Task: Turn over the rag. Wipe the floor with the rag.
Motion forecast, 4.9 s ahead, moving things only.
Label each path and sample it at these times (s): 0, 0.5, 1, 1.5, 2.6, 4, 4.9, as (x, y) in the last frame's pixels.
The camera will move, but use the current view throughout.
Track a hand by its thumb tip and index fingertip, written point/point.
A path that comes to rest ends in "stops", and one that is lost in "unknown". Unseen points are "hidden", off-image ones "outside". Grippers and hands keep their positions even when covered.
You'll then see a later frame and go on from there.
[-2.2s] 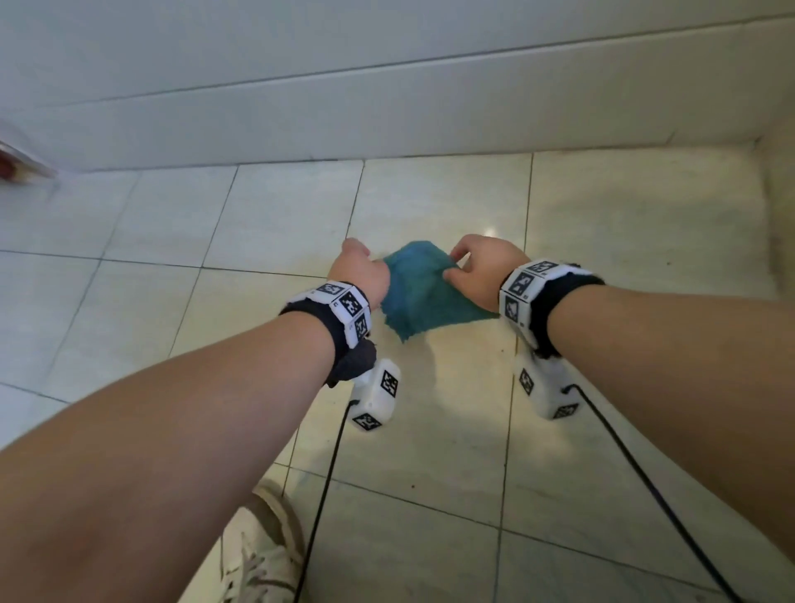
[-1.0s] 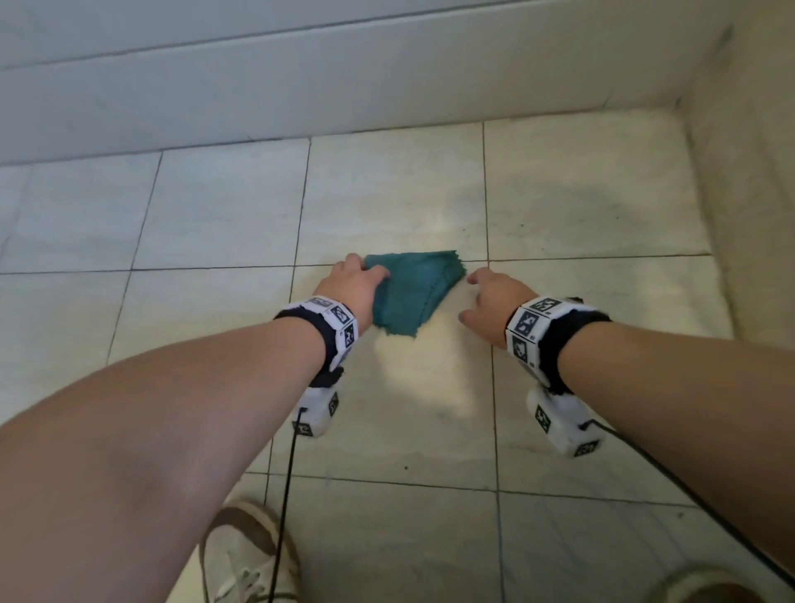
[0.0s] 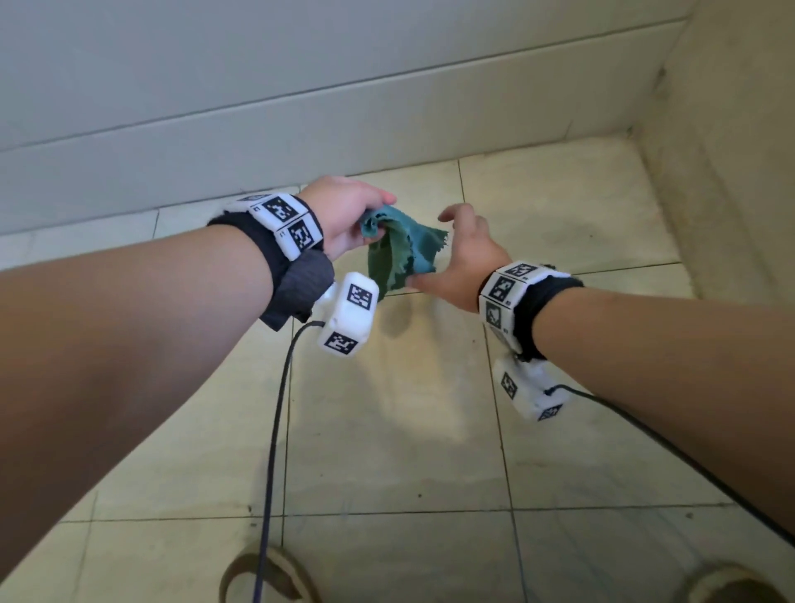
green cloth rag: (400, 247) (409, 214) (400, 281) (396, 326) (303, 282) (438, 202) (332, 313)
left hand: (380, 206)/(394, 203) (387, 212)/(395, 191) (370, 293)/(372, 295) (369, 307)/(361, 331) (333, 306)/(302, 267) (471, 231)/(453, 190) (362, 327)/(341, 290)
right hand: (408, 278)/(442, 218) (436, 218)/(438, 217) (426, 302)/(421, 295) (416, 310)/(414, 299) (451, 338)/(486, 254) (463, 315)/(474, 227) (480, 343)/(480, 250)

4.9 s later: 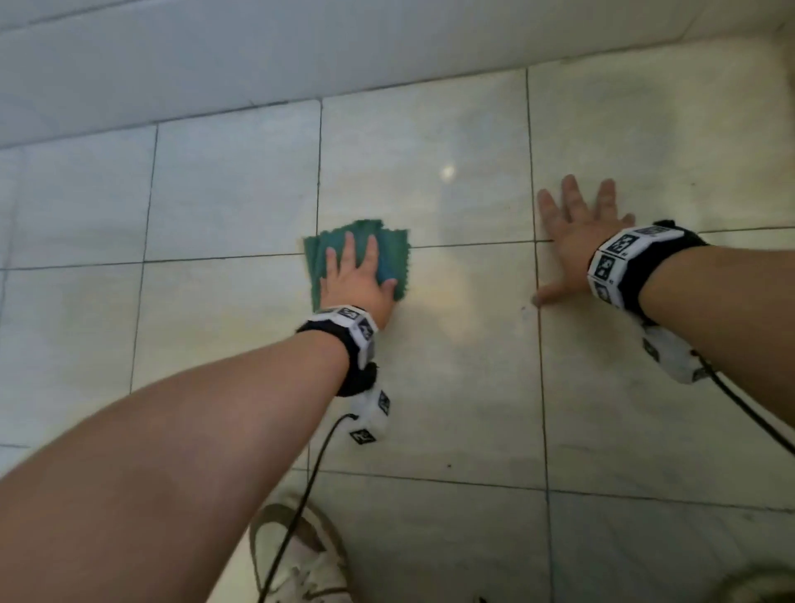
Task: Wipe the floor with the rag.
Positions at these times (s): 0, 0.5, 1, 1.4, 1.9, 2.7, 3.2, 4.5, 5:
green cloth rag: (358, 261) (524, 327) (451, 312) (374, 289) (507, 223) (487, 338) (320, 366) (601, 418) (597, 418)
left hand: (391, 280)/(369, 234) (549, 380)/(564, 322) (479, 355)/(484, 295) (408, 318)/(394, 265) (538, 263)/(542, 205) (505, 389)/(525, 332) (350, 398)/(343, 343) (568, 449)/(624, 412) (633, 583)/(767, 390)
right hand: (530, 309)/(542, 194) (581, 342)/(554, 231) (504, 350)/(491, 267) (571, 368)/(560, 269) (598, 373)/(668, 272) (551, 382)/(553, 268) (504, 399)/(492, 293) (622, 335)/(595, 253) outside

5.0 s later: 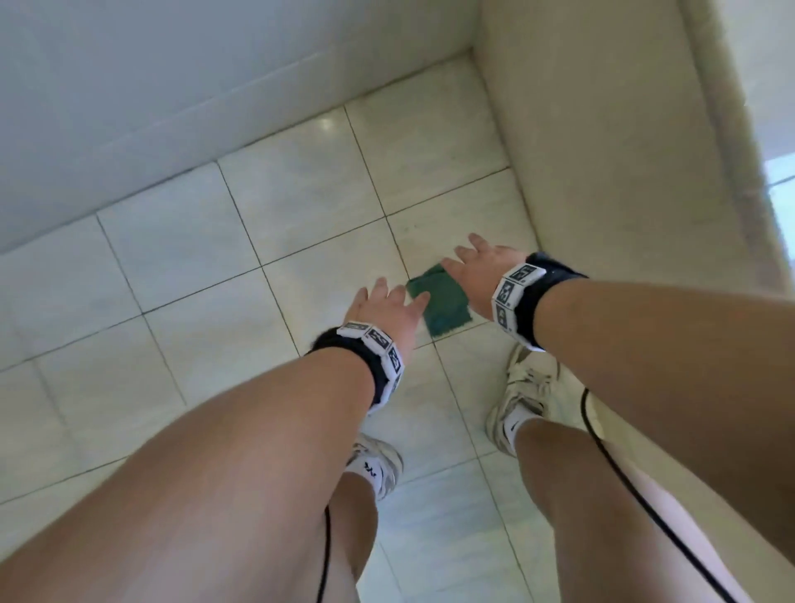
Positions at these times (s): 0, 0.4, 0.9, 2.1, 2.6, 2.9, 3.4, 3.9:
left hand: (395, 339)/(424, 284) (397, 373)/(462, 315) (507, 515)/(575, 472) outside outside outside outside (442, 467)/(468, 439)
right hand: (477, 296)/(451, 256) (535, 383)/(509, 323) outside/(594, 529) outside outside outside outside (484, 541)/(506, 505)

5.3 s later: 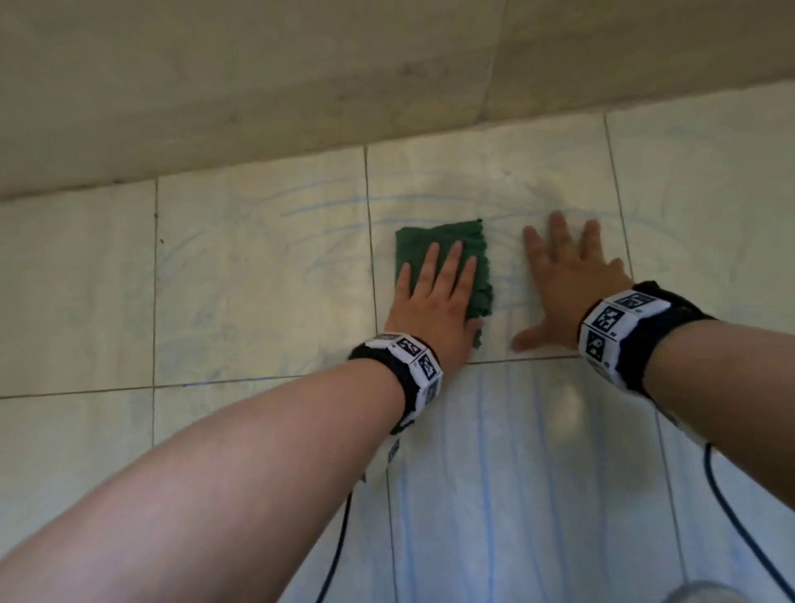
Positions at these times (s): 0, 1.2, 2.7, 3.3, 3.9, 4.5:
green cloth rag: (443, 274) (474, 294) (356, 219) (176, 250) (222, 243) (318, 290)
left hand: (478, 320)/(468, 259) (494, 357)/(499, 289) (415, 266)/(397, 213) (237, 259)/(197, 229) (274, 262)/(240, 223) (368, 332)/(356, 272)
right hand: (510, 348)/(532, 228) (511, 345)/(522, 225) (404, 347)/(408, 223) (408, 348)/(407, 217) (370, 370)/(344, 254) (370, 358)/(356, 242)

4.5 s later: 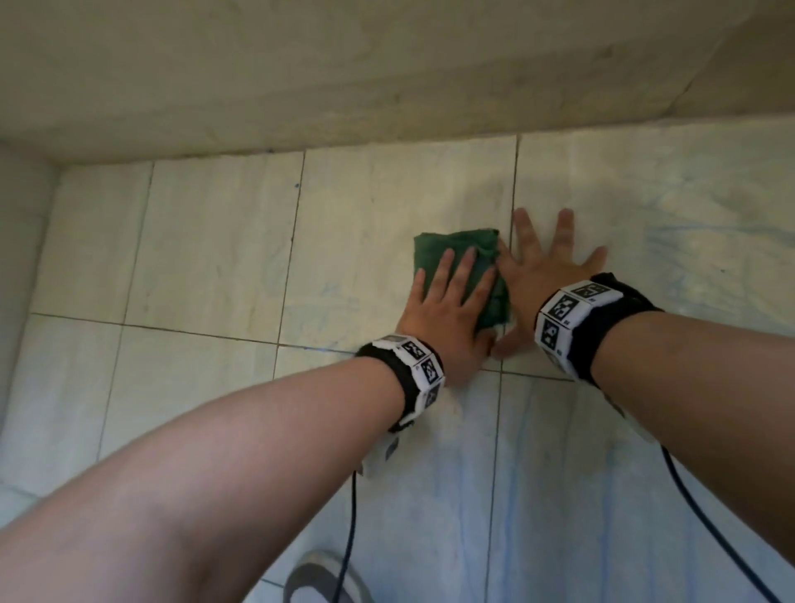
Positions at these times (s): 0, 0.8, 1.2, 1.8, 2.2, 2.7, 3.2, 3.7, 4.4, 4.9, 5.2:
green cloth rag: (461, 279) (312, 271) (407, 275) (320, 298) (482, 311) (319, 300) (442, 293) (344, 250) (459, 249) (495, 364) (439, 364)
left hand: (493, 330)/(489, 266) (343, 283)/(314, 236) (428, 314)/(425, 249) (350, 327)/(332, 268) (502, 358)/(510, 288) (348, 328)/(335, 269) (462, 336)/(467, 268) (379, 266)/(351, 216) (485, 293)/(484, 223) (519, 420)/(524, 344) (462, 414)/(466, 340)
right hand: (493, 357)/(494, 235) (494, 361)/(491, 232) (491, 363)/(491, 231) (491, 361)/(494, 235) (508, 368)/(505, 241) (511, 366)/(504, 238) (513, 366)/(508, 239) (516, 363)/(509, 236) (524, 367)/(565, 243) (530, 393)/(552, 273) (530, 407)/(545, 286)

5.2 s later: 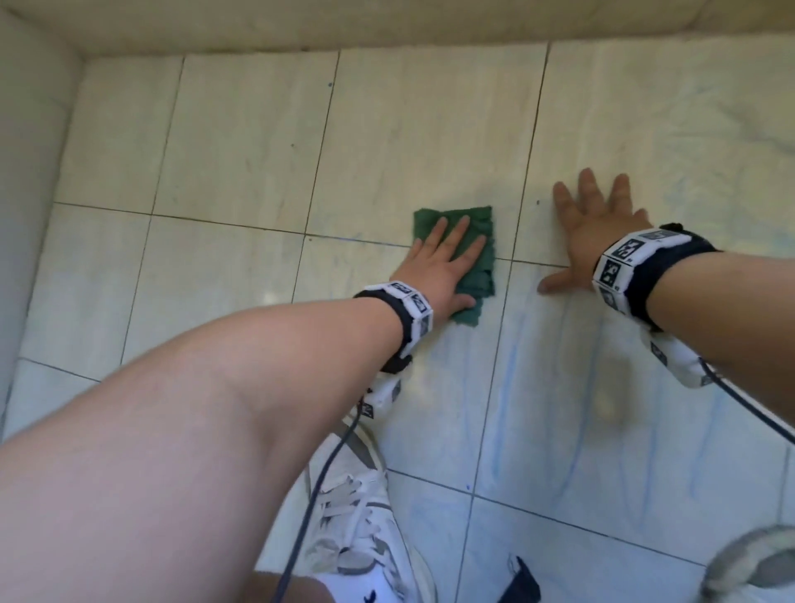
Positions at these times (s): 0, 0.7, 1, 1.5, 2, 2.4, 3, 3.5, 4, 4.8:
green cloth rag: (455, 257) (428, 256) (348, 231) (517, 268) (366, 227) (523, 295) (442, 258) (492, 243) (627, 206) (675, 128)
left hand: (471, 302)/(480, 236) (449, 299)/(449, 237) (380, 264)/(364, 206) (532, 319)/(546, 252) (401, 263)/(386, 204) (536, 348)/(553, 283) (467, 297)/(466, 231) (522, 283)/(518, 217) (654, 263)/(661, 190) (613, 214)/(615, 114)
right hand: (534, 293)/(559, 186) (494, 286)/(530, 169) (516, 278)/(569, 165) (547, 279)/(593, 163) (546, 282)/(591, 163) (555, 280)/(592, 164) (568, 283)/(602, 171) (586, 283)/(618, 177) (642, 258)/(697, 172) (625, 163)/(647, 96)

